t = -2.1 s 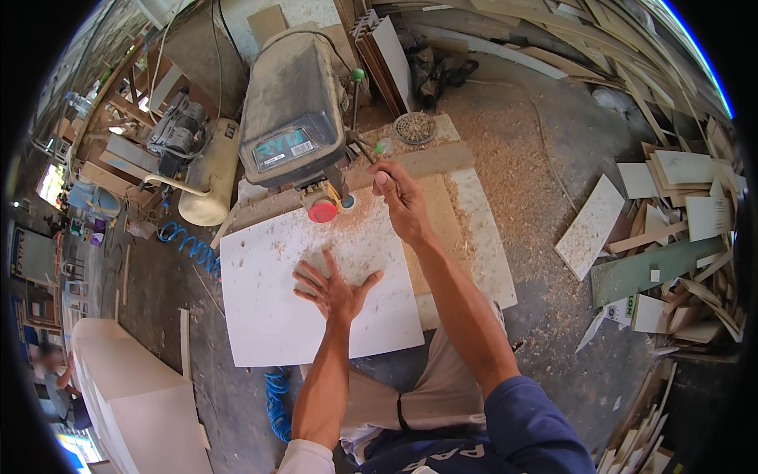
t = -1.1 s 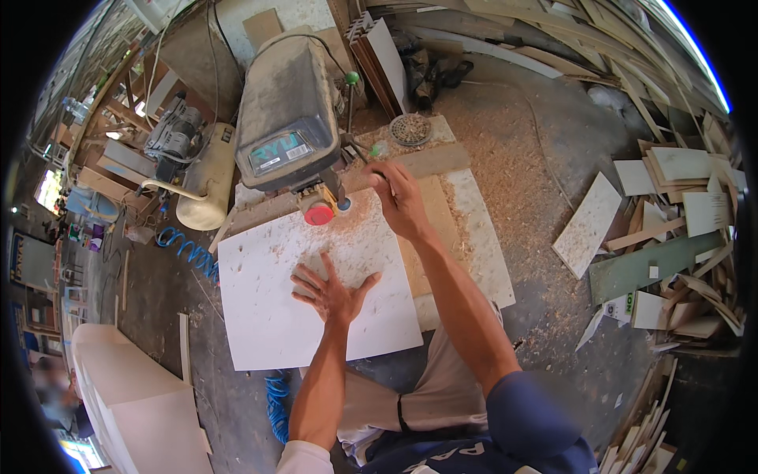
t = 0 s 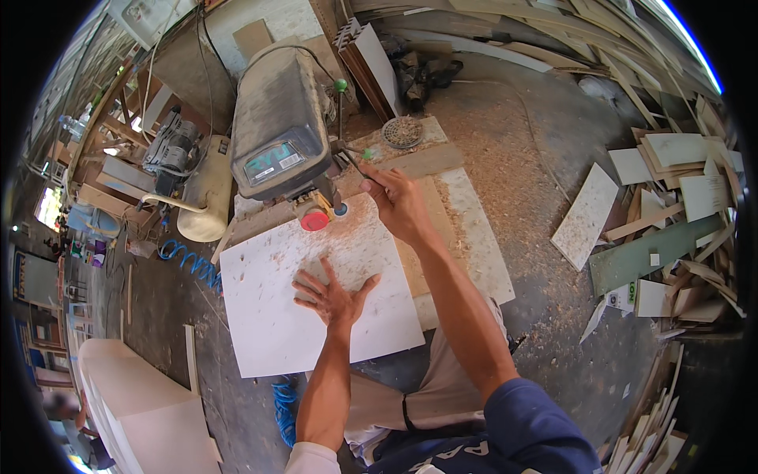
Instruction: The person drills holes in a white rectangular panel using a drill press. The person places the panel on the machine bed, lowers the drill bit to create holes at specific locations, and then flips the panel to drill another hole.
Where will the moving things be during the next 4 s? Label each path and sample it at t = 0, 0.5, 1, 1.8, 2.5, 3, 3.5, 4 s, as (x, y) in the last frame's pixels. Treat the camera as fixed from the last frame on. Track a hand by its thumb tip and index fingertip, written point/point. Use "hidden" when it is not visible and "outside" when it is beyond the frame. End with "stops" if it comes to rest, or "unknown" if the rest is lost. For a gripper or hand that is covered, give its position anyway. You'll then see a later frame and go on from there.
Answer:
white rectangular panel: (319, 293) (319, 293) (319, 293) (319, 293) (323, 278) (344, 283) (372, 301) (417, 279)
drill press feed handle with green knobs: (346, 148) (346, 148) (346, 147) (354, 141) (365, 137) (374, 128) (381, 137) (389, 140)
right hand: (365, 183)/(362, 166) (364, 186)/(363, 166) (366, 185)/(362, 168) (343, 111)/(340, 106) (368, 169)/(372, 161) (373, 163)/(378, 156) (376, 165)/(378, 159) (382, 166)/(382, 159)

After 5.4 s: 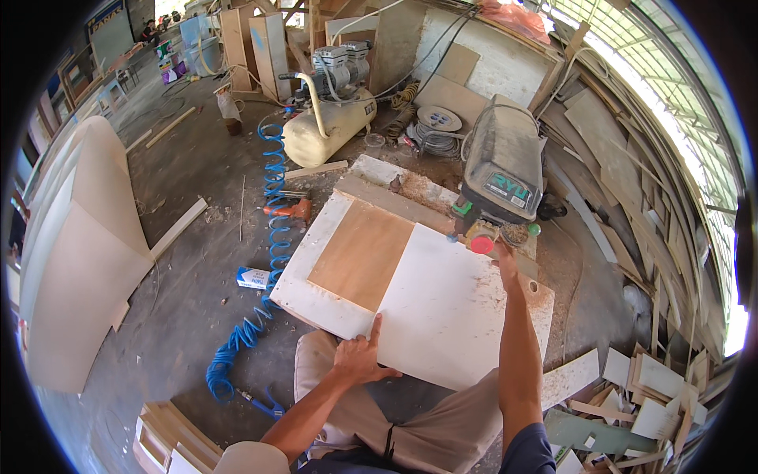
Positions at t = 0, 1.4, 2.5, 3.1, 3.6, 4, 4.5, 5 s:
left hand: (399, 376)/(375, 314) (442, 302)/(415, 265) (436, 302)/(412, 265) stops
right hand: (495, 239)/(493, 233) (514, 237)/(504, 235) (551, 181)/(542, 182) (552, 188)/(541, 191) stops

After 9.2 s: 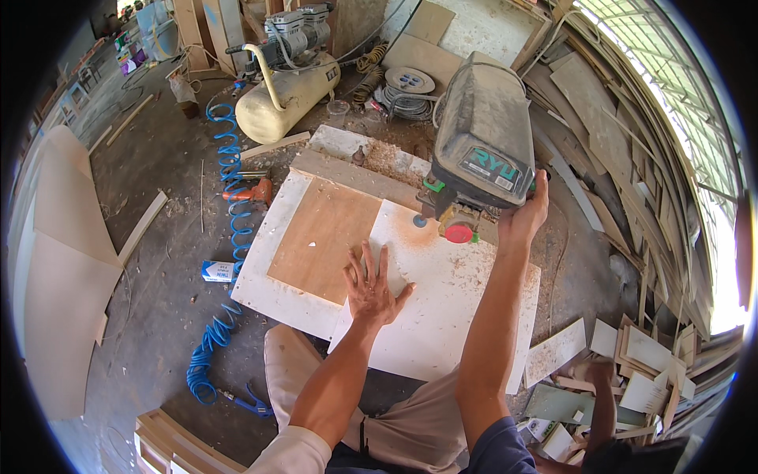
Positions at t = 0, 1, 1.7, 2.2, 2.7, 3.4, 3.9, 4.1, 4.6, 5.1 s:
right hand: (544, 172)/(533, 176) (542, 176)/(533, 179) (542, 178)/(530, 183) (543, 182)/(532, 178) (542, 184)/(530, 183) (540, 189)/(528, 187) (540, 191)/(529, 189) (540, 191)/(528, 189) (540, 190)/(528, 193) (539, 192)/(527, 196)

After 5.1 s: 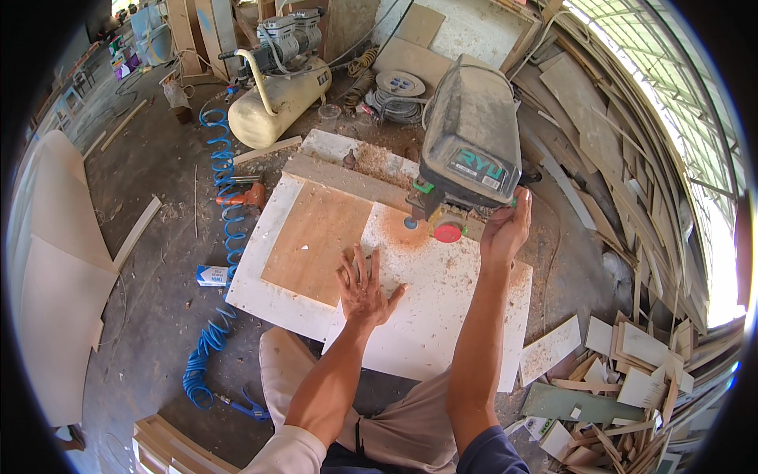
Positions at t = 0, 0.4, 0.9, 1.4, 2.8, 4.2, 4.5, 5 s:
right hand: (528, 192)/(516, 195) (527, 194)/(514, 197) (527, 196)/(514, 198) (525, 198)/(513, 199) (520, 210)/(507, 212) (515, 218)/(502, 218) stops

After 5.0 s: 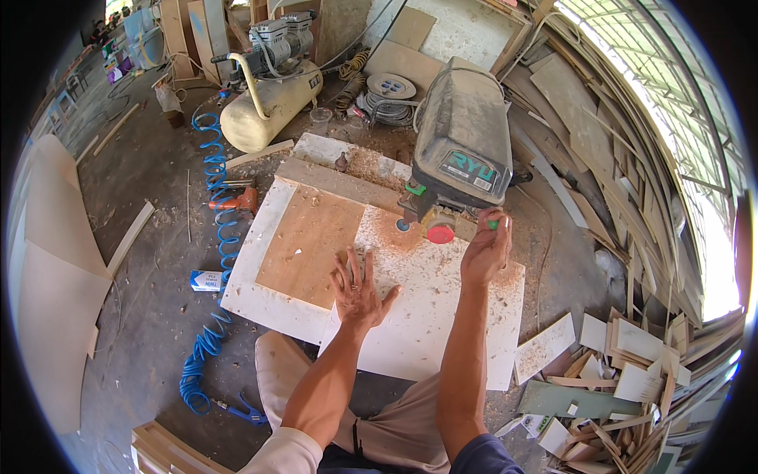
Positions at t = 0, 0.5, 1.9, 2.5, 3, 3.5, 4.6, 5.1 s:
right hand: (506, 221)/(492, 222) (506, 223)/(489, 223) (499, 224)/(484, 221) (497, 226)/(482, 221) (498, 226)/(481, 221) (496, 227)/(481, 222) stops

